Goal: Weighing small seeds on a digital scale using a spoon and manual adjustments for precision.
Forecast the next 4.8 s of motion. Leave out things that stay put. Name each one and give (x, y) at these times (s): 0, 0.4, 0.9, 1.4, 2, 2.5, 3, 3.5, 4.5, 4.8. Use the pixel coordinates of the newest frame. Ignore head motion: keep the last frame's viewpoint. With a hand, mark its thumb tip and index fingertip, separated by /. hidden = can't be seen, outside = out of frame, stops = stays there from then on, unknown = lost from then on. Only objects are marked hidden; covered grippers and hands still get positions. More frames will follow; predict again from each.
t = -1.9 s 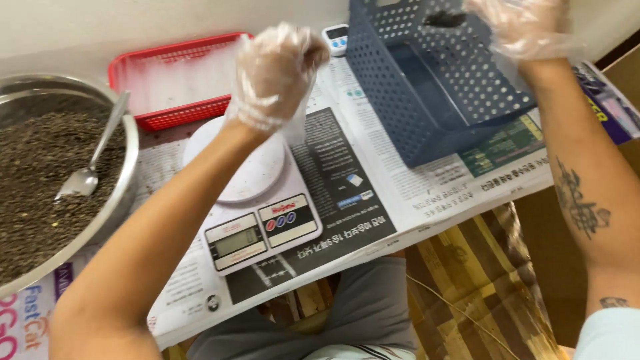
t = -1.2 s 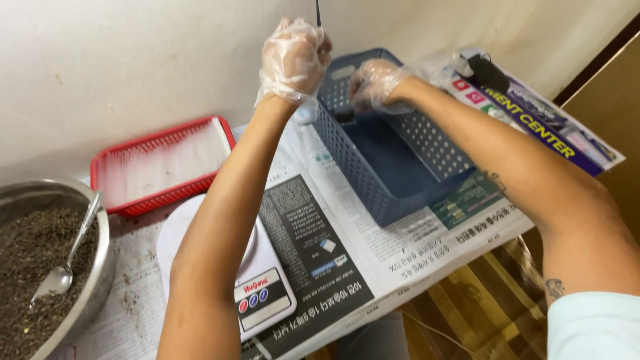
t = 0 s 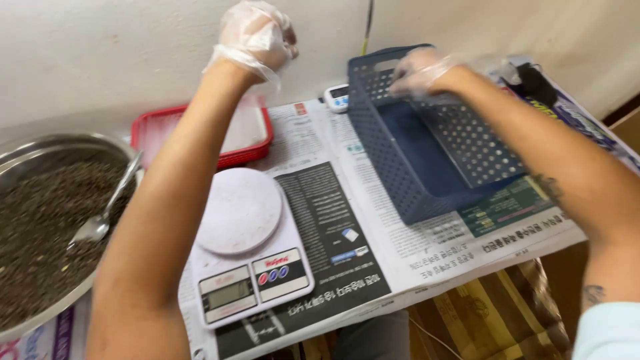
small clear plastic seed bag: hidden hidden hidden hidden (164, 139) (154, 112) (59, 131) outside (44, 178) (32, 178)
left hand: (296, 51)/(292, 46) (165, 74)/(175, 69) (144, 118)/(159, 105) (87, 128)/(104, 116) (87, 114)/(76, 93) (125, 128)/(100, 96) (31, 132)/(46, 133) outside (42, 197)/(38, 192) (51, 195)/(27, 188)
right hand: (393, 93)/(395, 88) (319, 67)/(337, 65) (206, 129)/(197, 131) (184, 150)/(155, 143) (151, 129)/(151, 133) (166, 90)/(159, 98) (87, 129)/(58, 112) (33, 176)/(19, 175) (16, 142)/(32, 163) (36, 167)/(26, 176)

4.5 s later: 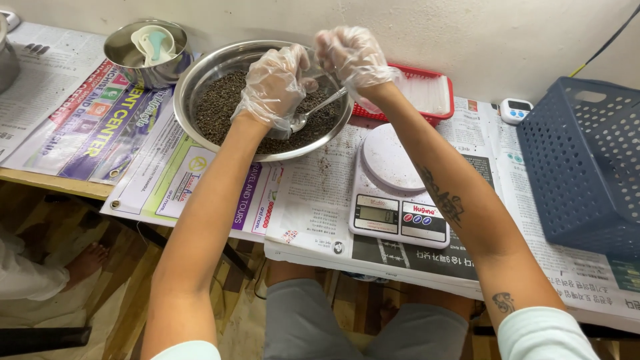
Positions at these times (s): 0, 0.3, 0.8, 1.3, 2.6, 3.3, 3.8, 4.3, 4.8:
small clear plastic seed bag: (314, 68) (310, 64) (305, 59) (239, 33) (254, 60) (263, 64) (279, 59) (286, 75) (281, 73)
metal spoon: (318, 108) (318, 108) (318, 108) (310, 114) (304, 127) (308, 98) (306, 94) (305, 78) (312, 94)
left hand: (298, 82)/(304, 76) (300, 83)/(297, 70) (318, 61)/(307, 59) (237, 46)/(238, 35) (248, 79)/(246, 66) (253, 78)/(254, 69) (265, 66)/(267, 63) (269, 85)/(273, 81) (265, 87)/(269, 81)
right hand: (319, 35)/(322, 53) (324, 57)/(319, 59) (307, 69)/(308, 80) (318, 101)/(334, 115) (331, 97)/(346, 111) (324, 81)/(328, 91) (312, 89)/(320, 88) (324, 60)/(332, 83) (322, 82)/(337, 94)

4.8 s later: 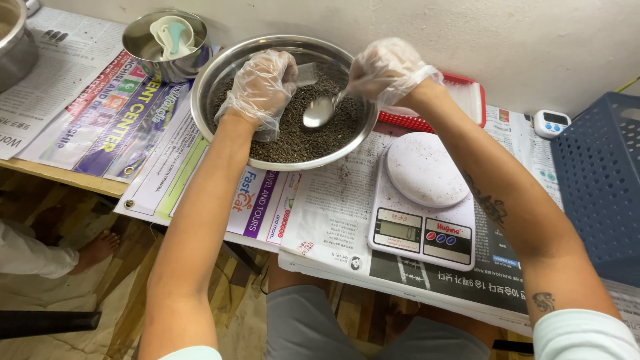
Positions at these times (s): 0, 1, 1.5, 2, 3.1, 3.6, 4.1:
small clear plastic seed bag: (304, 74) (296, 77) (296, 77) (296, 79) (296, 74) (296, 72) (280, 73)
metal spoon: (337, 99) (346, 89) (354, 81) (355, 75) (352, 82) (356, 67) (361, 51)
left hand: (286, 88)/(291, 82) (279, 93)/(281, 84) (281, 94)/(281, 83) (281, 97)/(281, 84) (284, 97)/(280, 82) (288, 94)/(283, 84) (273, 40)/(298, 46)
right hand: (347, 86)/(362, 99) (361, 79)/(368, 85) (366, 71)/(377, 83) (362, 66)/(380, 64) (364, 72)/(382, 79) unknown

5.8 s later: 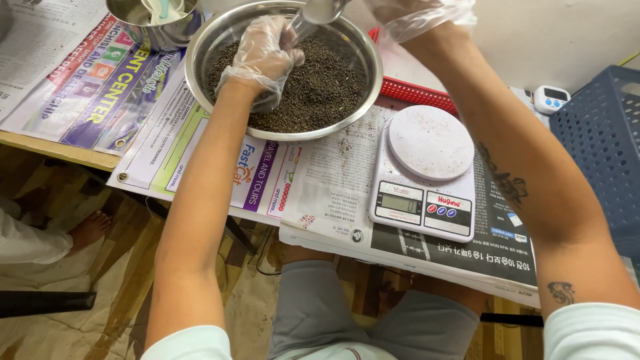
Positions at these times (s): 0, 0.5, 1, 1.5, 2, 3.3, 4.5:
small clear plastic seed bag: (298, 30) (288, 40) (393, 54) (442, 56) (465, 97) (468, 117) (461, 124)
metal spoon: hidden (358, 79) (385, 73) (420, 66) stops
left hand: (300, 59)/(292, 48) outside/(310, 10) (401, 32)/(407, 23) (413, 45)/(422, 43) (450, 83)/(463, 49) (443, 103)/(441, 94) (499, 299)/(591, 326)

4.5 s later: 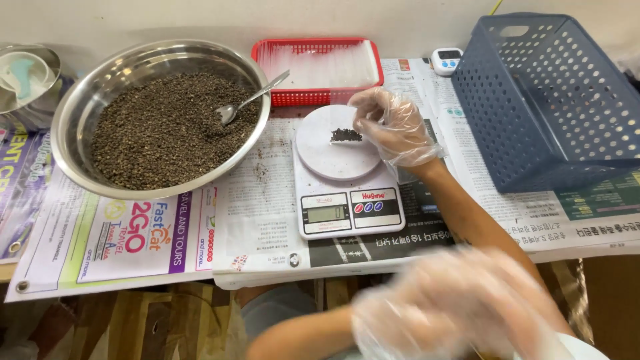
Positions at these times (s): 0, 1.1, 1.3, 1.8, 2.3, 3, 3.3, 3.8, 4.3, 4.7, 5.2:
small clear plastic seed bag: (346, 126) (353, 117) (352, 103) (345, 103) (344, 127) (341, 148) stops
right hand: (357, 121)/(351, 104) (358, 116)/(356, 98) (370, 105)/(365, 91) (352, 105)/(350, 96) (352, 118)/(343, 107) (351, 139)/(356, 98) (366, 115)/(364, 95) (365, 106)/(366, 103) (359, 103)/(365, 103) (351, 98)/(366, 98) (353, 89)/(360, 107)

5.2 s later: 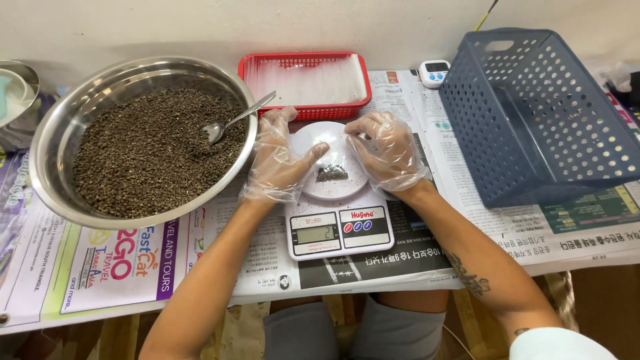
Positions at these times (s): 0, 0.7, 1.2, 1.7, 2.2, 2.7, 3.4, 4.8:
small clear plastic seed bag: (332, 165) (319, 158) (319, 160) (332, 149) (331, 142) (331, 144) (334, 150) (337, 147)
left hand: (325, 148)/(298, 117) (310, 139)/(308, 131) (324, 126)/(319, 121) (329, 146)/(321, 129) (336, 151)/(332, 138) (335, 150)/(333, 142) (333, 159)/(335, 150) (337, 150)/(334, 147)
right hand: (342, 116)/(349, 134) (341, 134)/(348, 118) (336, 150)/(336, 144) (347, 141)/(342, 137) (343, 146)/(340, 139) (340, 145)/(337, 141) (336, 153)/(334, 144) (331, 151)/(335, 137)

